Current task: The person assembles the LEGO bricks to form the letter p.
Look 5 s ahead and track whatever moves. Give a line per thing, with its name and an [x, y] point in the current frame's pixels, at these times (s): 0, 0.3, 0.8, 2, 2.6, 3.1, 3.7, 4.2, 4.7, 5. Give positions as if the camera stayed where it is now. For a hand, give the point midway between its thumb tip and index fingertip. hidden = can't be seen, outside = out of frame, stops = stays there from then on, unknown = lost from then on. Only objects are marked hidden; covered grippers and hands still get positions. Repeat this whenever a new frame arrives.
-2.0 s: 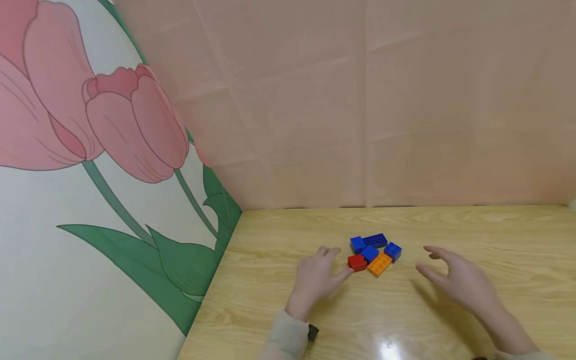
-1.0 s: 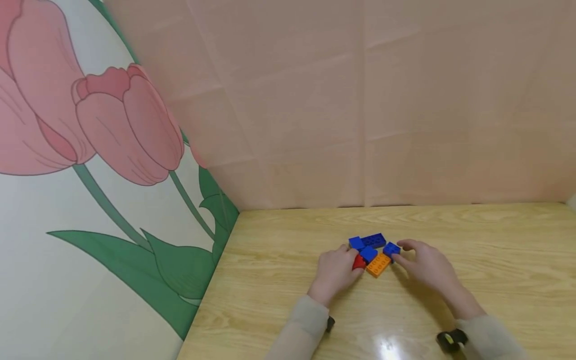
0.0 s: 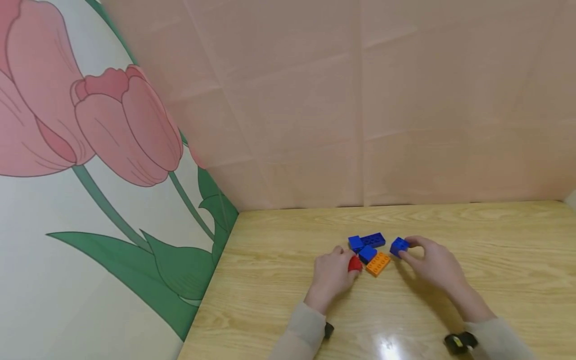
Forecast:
red square brick: [355, 264] [357, 266] [363, 273] [380, 290] [381, 295] stops
blue square brick: [399, 247] [399, 250] [399, 254] [391, 271] [381, 281] stops
left hand: [369, 264] [372, 265] [378, 275] [391, 292] [390, 292] [390, 292] [390, 293] [390, 294] [392, 291] [394, 289]
right hand: [412, 247] [412, 249] [411, 253] [405, 270] [394, 281] [392, 281] [391, 282] [391, 282] [398, 270] [401, 254]

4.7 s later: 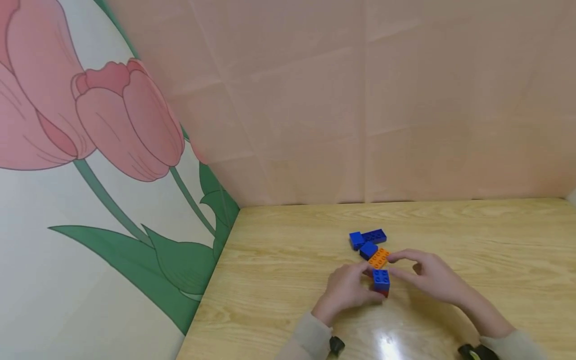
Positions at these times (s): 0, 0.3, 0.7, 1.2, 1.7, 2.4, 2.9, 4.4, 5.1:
long blue brick: [374, 237] [374, 237] [374, 237] [374, 237] [374, 236] [390, 238] [404, 243] [407, 246] [410, 247]
right hand: [399, 267] [402, 250] [398, 234] [390, 232] [389, 235] [406, 238] [421, 244] [423, 246] [428, 250]

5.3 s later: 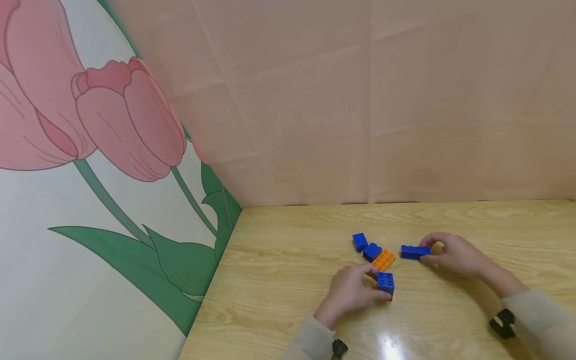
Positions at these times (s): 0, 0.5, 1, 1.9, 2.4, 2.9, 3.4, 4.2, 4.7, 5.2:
long blue brick: [415, 252] [415, 253] [415, 252] [417, 253] [418, 251] [414, 255] [410, 261] [398, 271] [395, 275] [395, 278]
right hand: [432, 255] [429, 251] [429, 253] [431, 254] [431, 253] [426, 257] [423, 263] [409, 274] [407, 278] [408, 281]

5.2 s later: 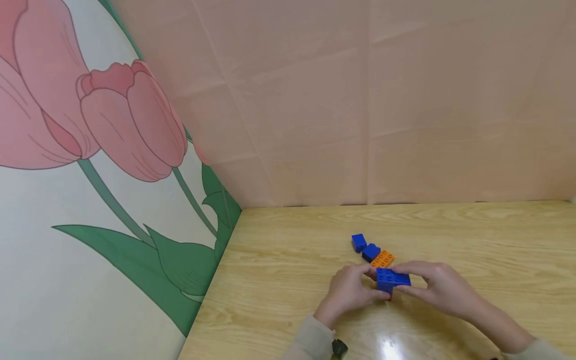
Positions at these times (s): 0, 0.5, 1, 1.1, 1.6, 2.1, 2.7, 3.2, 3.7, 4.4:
right hand: [406, 282] [405, 281] [404, 281] [404, 279] [405, 258] [397, 250] [387, 252] [383, 254] stops

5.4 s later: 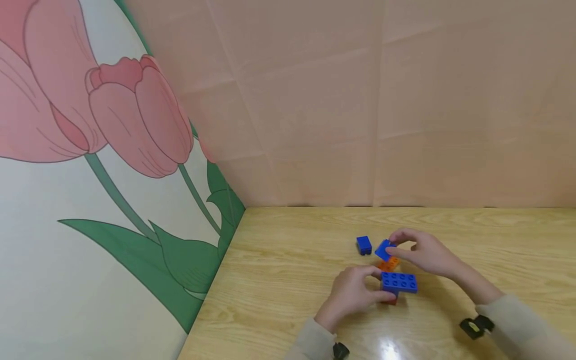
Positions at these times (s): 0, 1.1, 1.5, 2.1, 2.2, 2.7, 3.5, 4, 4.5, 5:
blue square brick: [385, 250] [393, 265] [393, 270] stops
right hand: [399, 247] [406, 264] [407, 271] [406, 270] [406, 271] [403, 270] [403, 272] [404, 269] [405, 249] [394, 242]

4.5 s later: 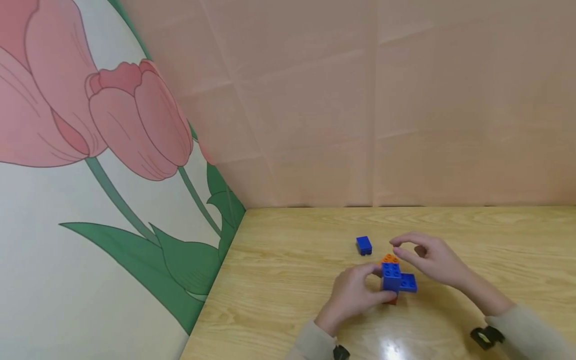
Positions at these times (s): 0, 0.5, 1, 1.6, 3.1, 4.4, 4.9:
blue square brick: [364, 245] [364, 245] [364, 245] [362, 244] [389, 246] [416, 260] [416, 260]
right hand: [404, 249] [393, 242] [382, 243] [377, 245] [403, 246] [430, 256] [431, 250]

